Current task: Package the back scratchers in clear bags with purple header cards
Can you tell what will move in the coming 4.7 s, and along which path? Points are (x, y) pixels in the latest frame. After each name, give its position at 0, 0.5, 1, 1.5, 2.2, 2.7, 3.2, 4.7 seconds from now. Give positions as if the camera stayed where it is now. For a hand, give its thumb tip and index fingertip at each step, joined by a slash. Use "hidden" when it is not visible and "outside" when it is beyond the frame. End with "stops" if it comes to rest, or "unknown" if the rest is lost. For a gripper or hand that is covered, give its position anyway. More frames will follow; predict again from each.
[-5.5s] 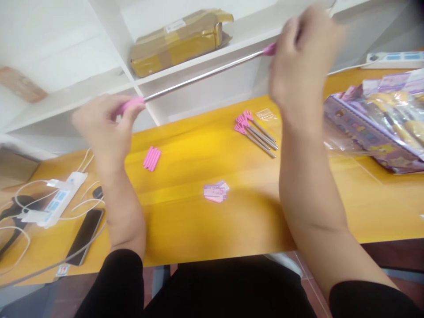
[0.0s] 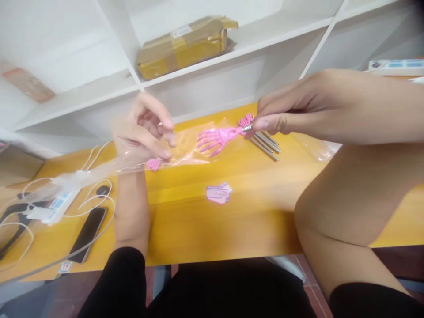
pink telescopic back scratcher with handle: hidden (215, 104) (211, 94) (205, 108) (202, 104) (209, 100) (212, 97) (182, 106)
clear plastic bag: (129, 162) (135, 111) (174, 98) (172, 104) (164, 104) (174, 103) (173, 98) (102, 85)
left hand: (176, 153)/(163, 156) (156, 110)/(156, 85) (166, 98)/(177, 95) (177, 96)/(185, 100) (170, 97)/(177, 94) (155, 91)/(169, 90) (156, 93)/(155, 84) (172, 102)/(179, 88)

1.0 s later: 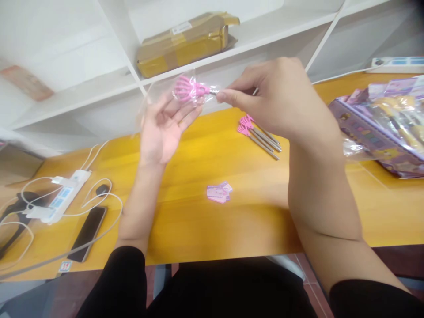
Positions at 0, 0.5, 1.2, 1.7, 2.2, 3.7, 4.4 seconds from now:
pink telescopic back scratcher with handle: (212, 92) (205, 106) (203, 102) (209, 97) (213, 95) (182, 104) (164, 99)
clear plastic bag: (174, 95) (172, 102) (164, 102) (174, 101) (173, 96) (100, 82) (144, 95)
left hand: (166, 96)/(177, 93) (177, 94)/(185, 98) (170, 94)/(177, 92) (154, 88)/(169, 88) (155, 90)/(154, 81) (172, 100)/(179, 85) (163, 95)/(176, 91)
right hand: (216, 93)/(221, 110) (209, 109)/(221, 120) (226, 105)/(245, 122) (228, 95)/(248, 114) (238, 98)/(252, 108) (200, 122)/(207, 92) (209, 118)/(210, 114)

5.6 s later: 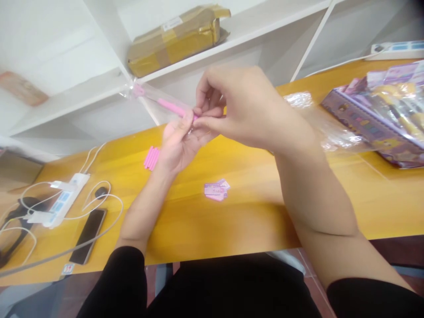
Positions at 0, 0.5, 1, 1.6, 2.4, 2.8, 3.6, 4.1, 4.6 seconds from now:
pink telescopic back scratcher with handle: (166, 104) (156, 93) (180, 86) (172, 91) (172, 79) (153, 77) (142, 82) (142, 116) (143, 112)
clear plastic bag: (158, 102) (138, 78) (168, 69) (168, 85) (166, 74) (141, 63) (131, 70) (133, 101) (131, 91)
left hand: (188, 107)/(199, 114) (198, 117)/(201, 120) (216, 130)/(217, 138) (191, 107)/(188, 123) (197, 108)/(193, 121) (191, 107)/(191, 108) (174, 105)/(182, 94) (129, 90)/(140, 98) (137, 93)/(147, 99)
right hand: (199, 120)/(205, 111) (191, 122)/(195, 109) (182, 112)/(204, 118) (195, 144)/(193, 135) (195, 109)/(201, 111) (179, 110)/(196, 134) (186, 127)/(207, 146) (201, 177)/(202, 157) (208, 182)/(212, 173)

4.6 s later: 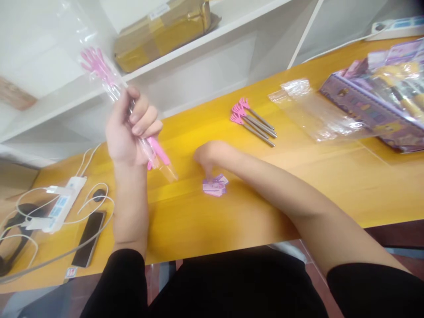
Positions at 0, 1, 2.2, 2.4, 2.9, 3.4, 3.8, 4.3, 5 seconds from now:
pink telescopic back scratcher with handle: (129, 110) (151, 106) (173, 131) (174, 131) (174, 132) (173, 137) (173, 141) (173, 141) (170, 143)
clear plastic bag: (114, 88) (142, 77) (175, 104) (176, 105) (178, 106) (176, 116) (174, 123) stops
purple header card: (214, 185) (202, 152) (181, 69) (181, 67) (194, 34) (190, 45) (195, 41) (191, 51) (187, 68)
left hand: (122, 90)/(131, 96) (142, 79)/(172, 97) (182, 105)/(184, 80) (184, 106)/(186, 82) (185, 111)/(191, 89) unknown
right hand: (206, 179)/(209, 169) (202, 148)/(190, 145) (190, 87)/(199, 83) (193, 80)/(197, 81) (194, 54)/(212, 48) (200, 36)/(193, 68) (202, 44)/(196, 54) (201, 54)/(190, 58) (201, 76)/(203, 58)

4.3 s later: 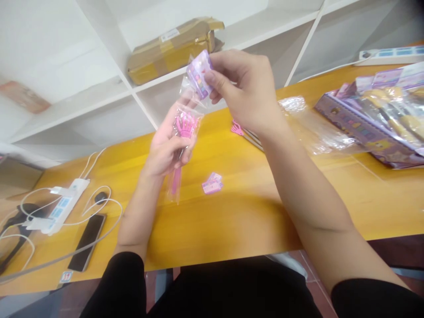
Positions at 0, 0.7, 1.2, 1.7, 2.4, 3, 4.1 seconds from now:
purple header card: (201, 74) (197, 88) (192, 86) (199, 78) (205, 84) (201, 100) (205, 104)
left hand: (194, 144)/(191, 83) (190, 142)/(192, 86) (191, 141)/(188, 82) (191, 141)/(187, 80) (188, 145)/(193, 96) (187, 147)/(189, 96) (186, 148)/(194, 104)
right hand: (209, 76)/(200, 79) (209, 94)/(211, 80) (200, 95)/(211, 90) (201, 81)/(202, 95) (208, 89)/(215, 92) (205, 106)/(203, 97) (213, 110)/(221, 95)

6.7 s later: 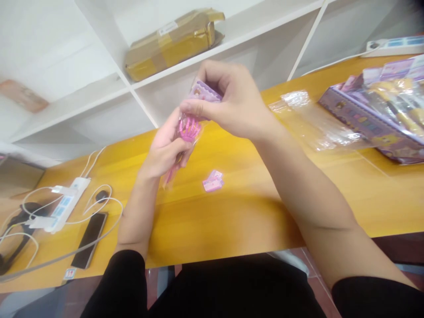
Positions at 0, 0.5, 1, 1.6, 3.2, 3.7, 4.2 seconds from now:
pink telescopic back scratcher with handle: (181, 148) (176, 147) (180, 147) (164, 140) hidden (407, 115) (407, 115)
clear plastic bag: (187, 134) (181, 133) (186, 135) (158, 128) hidden (400, 110) (400, 110)
purple header card: (203, 94) (198, 99) (201, 109) (139, 87) hidden (346, 86) (346, 86)
left hand: (191, 146)/(196, 104) (186, 145)/(192, 107) (193, 142)/(203, 110) (170, 123)/(154, 100) (166, 114)/(166, 102) (171, 116)/(171, 107) (171, 113)/(171, 107)
right hand: (183, 107)/(203, 103) (203, 114)/(202, 111) (180, 99)/(203, 112) (187, 133)/(191, 117) unknown

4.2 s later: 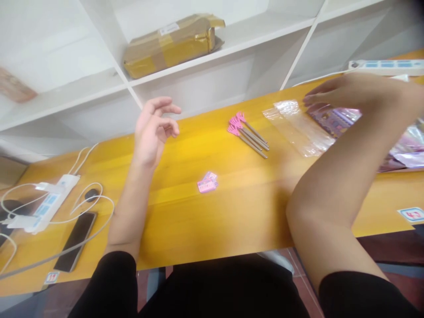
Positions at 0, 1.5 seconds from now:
pink back scratcher with bare metal shaft: (252, 129) (247, 100)
left hand: (170, 112)/(170, 107) (172, 122)/(173, 109)
right hand: (297, 105)/(297, 105) (255, 105)/(256, 104)

